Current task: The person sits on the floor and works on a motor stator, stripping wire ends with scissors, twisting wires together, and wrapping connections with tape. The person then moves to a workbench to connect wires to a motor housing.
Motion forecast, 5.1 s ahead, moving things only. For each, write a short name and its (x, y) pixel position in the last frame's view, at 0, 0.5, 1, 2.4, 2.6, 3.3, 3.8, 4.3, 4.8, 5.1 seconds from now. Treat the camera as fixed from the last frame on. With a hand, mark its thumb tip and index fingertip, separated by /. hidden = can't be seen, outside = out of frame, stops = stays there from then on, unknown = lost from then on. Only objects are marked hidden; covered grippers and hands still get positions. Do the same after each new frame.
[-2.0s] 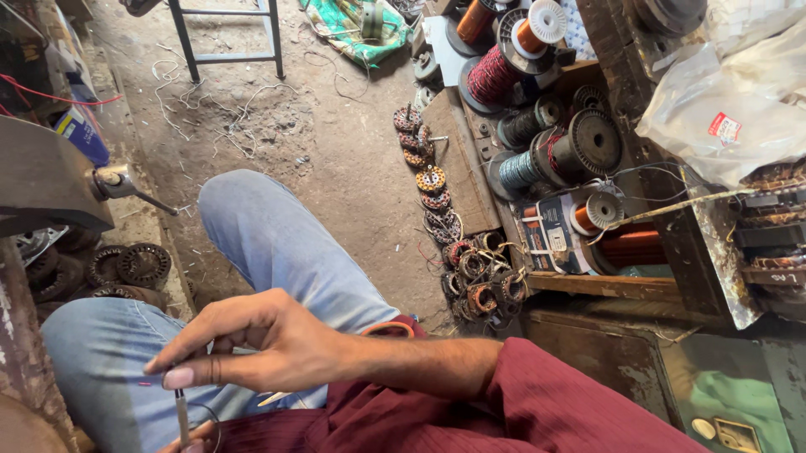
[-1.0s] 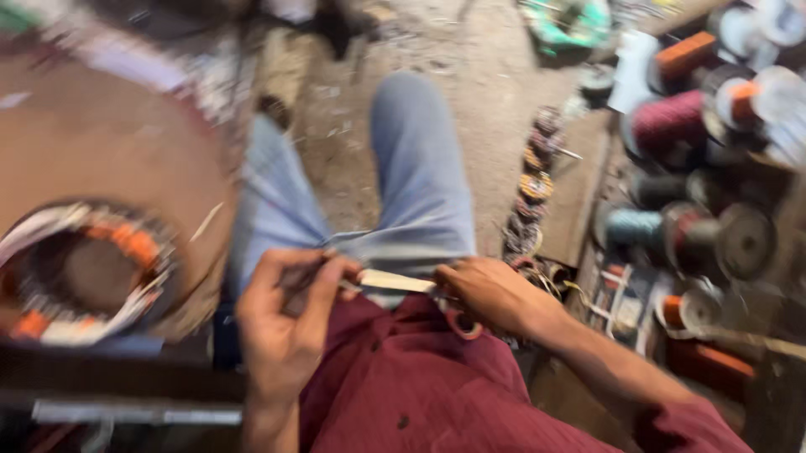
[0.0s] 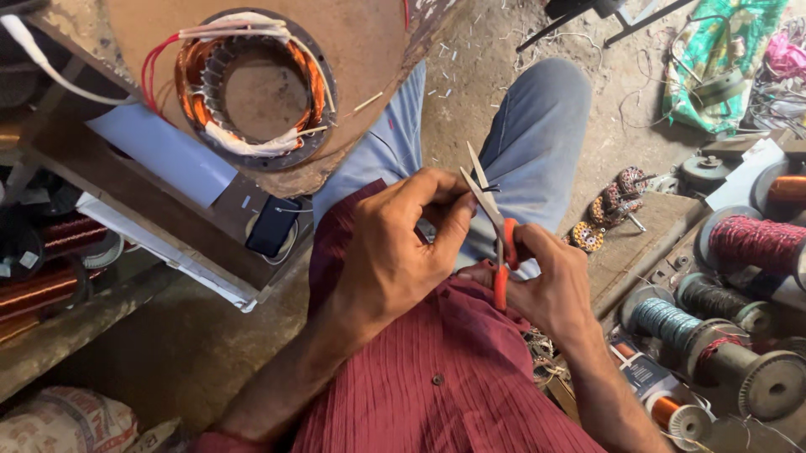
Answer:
orange-handled scissors: (495, 220) (495, 224) (519, 215) (490, 259) stops
black lead wire with white sleeve: (479, 191) (460, 179) (481, 203) (284, 180) (234, 166) (73, 109) (63, 95) (66, 87) (69, 78) (76, 76)
left hand: (471, 199)/(462, 190) (461, 197)/(458, 183) (479, 207)/(477, 198) (287, 186)/(299, 159) (225, 164)/(227, 149) (214, 109)/(215, 66) (206, 110)/(206, 71) (204, 112)/(212, 69) (234, 115)/(229, 76) (241, 115)/(236, 77)
right hand: (480, 270)/(511, 249) (484, 248)/(518, 256) (487, 226)/(516, 230) (559, 94)/(603, 74) (327, 33)/outside (319, 142)/(315, 128) (263, 145)/(244, 122) (282, 107)/(263, 89) (308, 139)/(295, 118) (277, 146)/(259, 119)

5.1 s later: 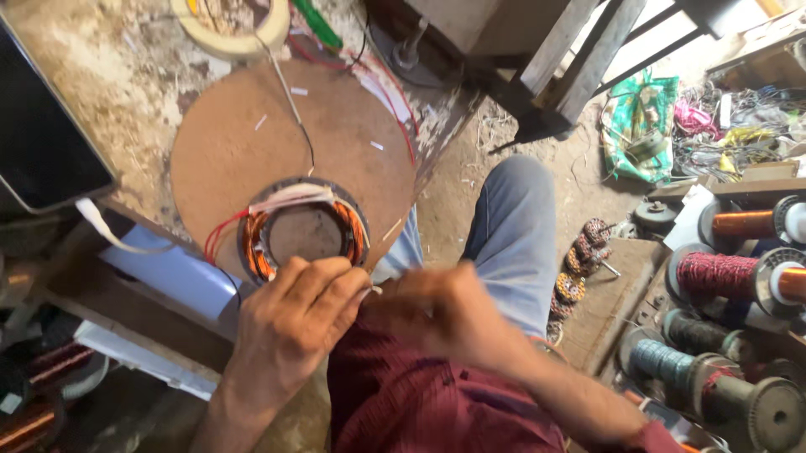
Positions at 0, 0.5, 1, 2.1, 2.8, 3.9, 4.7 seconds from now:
black lead wire with white sleeve: (237, 292) (246, 310) (255, 328) (262, 312) (258, 308) hidden hidden
left hand: (359, 295)/(361, 270) (366, 304)/(367, 282) (382, 301)/(376, 279) (387, 303)/(381, 290) (381, 315)/(380, 295) (369, 311)/(374, 295) (366, 313)/(375, 308)
right hand: (387, 313)/(374, 295) (399, 326)/(381, 306) (396, 314)/(386, 297) (410, 299)/(405, 282) (411, 305)/(405, 288) (402, 321)/(396, 303) (418, 335)/(414, 317)

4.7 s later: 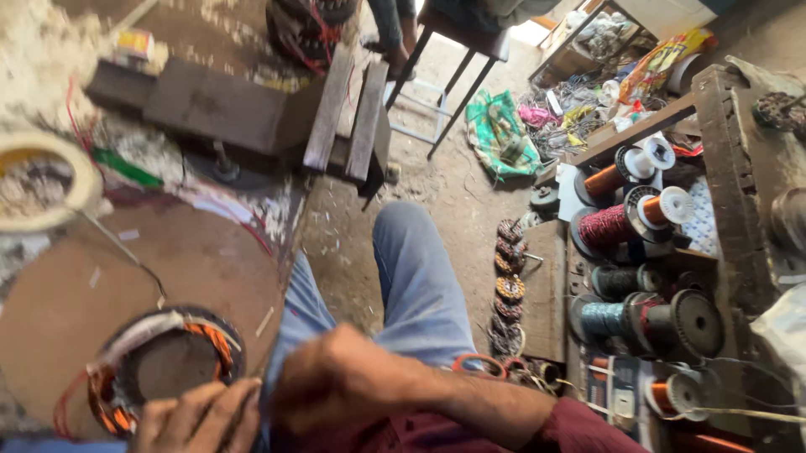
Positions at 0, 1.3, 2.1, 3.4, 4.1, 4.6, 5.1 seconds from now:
black lead wire with white sleeve: hidden (237, 361) (239, 364) (235, 380) (249, 359) stops
left hand: (253, 395)/(259, 386) (187, 398)/(159, 411) (183, 405)/(162, 401) (198, 389)/(173, 393) (202, 377)/(189, 385) (211, 384)/(193, 386) (209, 379)/(187, 371)
right hand: (293, 390)/(283, 376) (222, 368)/(205, 363) (231, 367)/(203, 371) (236, 363)/(214, 359) (243, 359)/(222, 354) (249, 349)/(216, 337) (240, 342)/(233, 296)

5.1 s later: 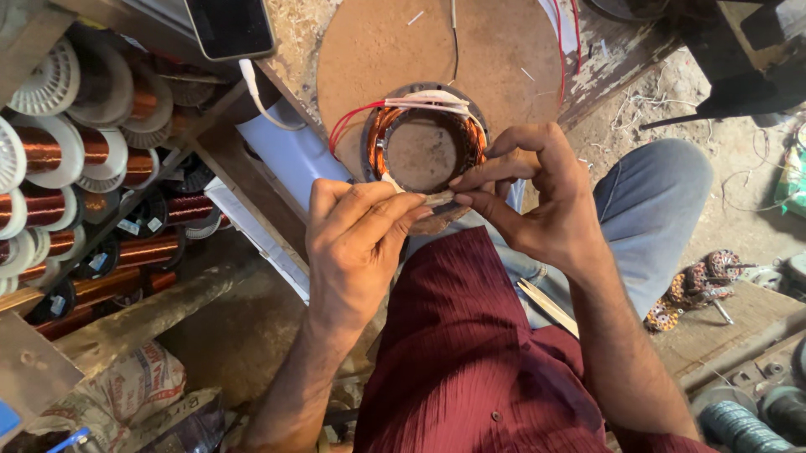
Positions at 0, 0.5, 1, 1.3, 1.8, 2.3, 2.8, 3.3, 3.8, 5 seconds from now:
black lead wire with white sleeve: (435, 201) (441, 200) (428, 203) (428, 205) (409, 213) (411, 226) (411, 226) (411, 226) (411, 226) hidden
black lead wire with white sleeve: (453, 19) (453, 19) (453, 19) (453, 19) (453, 19) (488, 164) (517, 289) (415, 291) hidden hidden
short cream insulation sleeve: hidden hidden hidden (515, 160) (515, 160) (515, 160) (515, 160) (515, 160) (526, 215) hidden
red lead wire with long white sleeve: (431, 106) (431, 106) (431, 106) (431, 106) (431, 106) (431, 106) (431, 106) (431, 106) (431, 106) (451, 135)
left hand: (424, 211)/(418, 191) (440, 211)/(433, 189) (394, 212)/(427, 186) (408, 208)/(423, 186) (379, 210)/(362, 189) (527, 355)/(521, 287) (520, 321)/(522, 307) (460, 305)/(458, 307) (466, 359)/(479, 351) (515, 259)/(527, 245)
right hand: (463, 196)/(498, 149) (468, 190)/(508, 156) (459, 205)/(469, 158) (583, 82)/(588, 62) (503, 65)/(487, 28) (608, 316)/(600, 308) (556, 330)/(542, 308) (555, 245)/(552, 227) (542, 248)/(556, 234) (578, 259)/(588, 243)

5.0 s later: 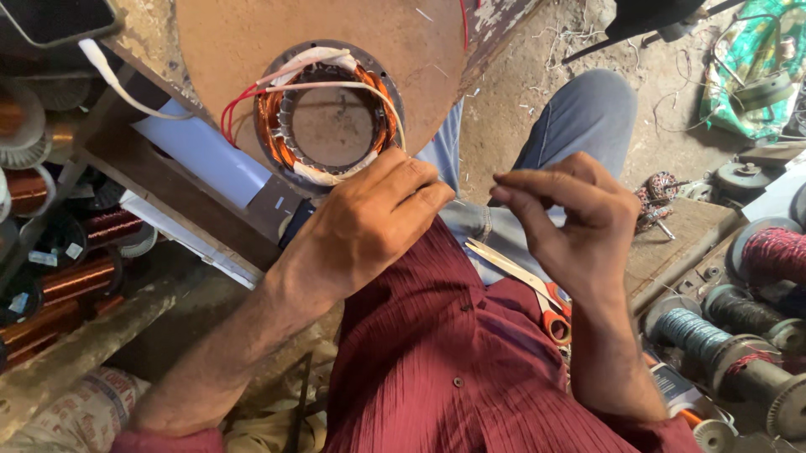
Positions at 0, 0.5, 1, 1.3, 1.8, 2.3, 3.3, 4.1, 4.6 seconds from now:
red lead wire with long white sleeve: (359, 86) (356, 90) (358, 81) (357, 83) (346, 97) (349, 98) (349, 99) (346, 101) (350, 94)
left hand: (433, 203)/(442, 186) (416, 213)/(434, 183) (429, 208)/(437, 183) (430, 209)/(439, 186) (431, 225)/(439, 197) (435, 223)/(444, 198) (437, 223)/(446, 200) (440, 229)/(449, 206) (443, 227)/(447, 203)
right hand: (503, 193)/(510, 175) (451, 219)/(448, 198) (458, 212)/(454, 193) (468, 205)/(464, 188) (473, 221)/(469, 200) (473, 219)/(472, 198) (476, 215)/(474, 197) (474, 234)/(468, 216) (470, 232)/(467, 213)

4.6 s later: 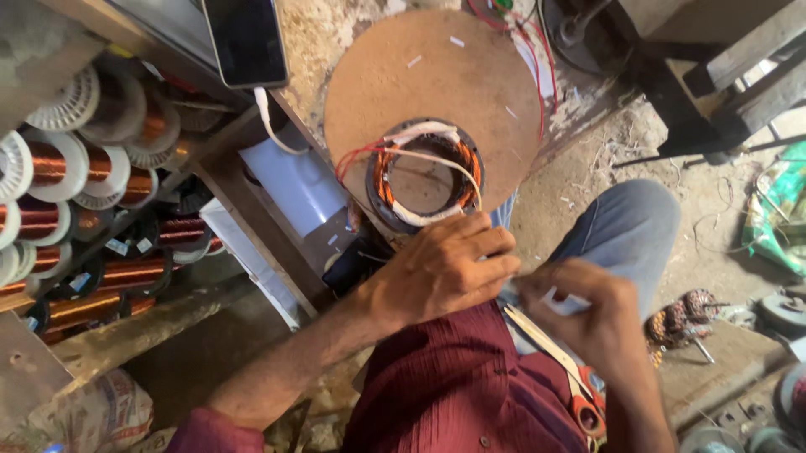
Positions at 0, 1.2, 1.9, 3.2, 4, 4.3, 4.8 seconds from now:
black lead wire with white sleeve: hidden (392, 264) (440, 265) (423, 248) (433, 248) (437, 239) (446, 232)
red lead wire with long white sleeve: (443, 161) (445, 162) (427, 156) stops
left hand: (505, 285)/(514, 264) (480, 287)/(501, 253) (438, 263)/(432, 262) (408, 263)/(402, 232) (430, 249)/(420, 239) (431, 242)/(422, 240) (441, 232)/(434, 228)
right hand: (525, 296)/(526, 279) (503, 286)/(539, 261) (491, 261)/(533, 257) (466, 236)/(457, 222) (457, 247)/(448, 231) (461, 245)/(447, 230) (459, 230)/(488, 215)

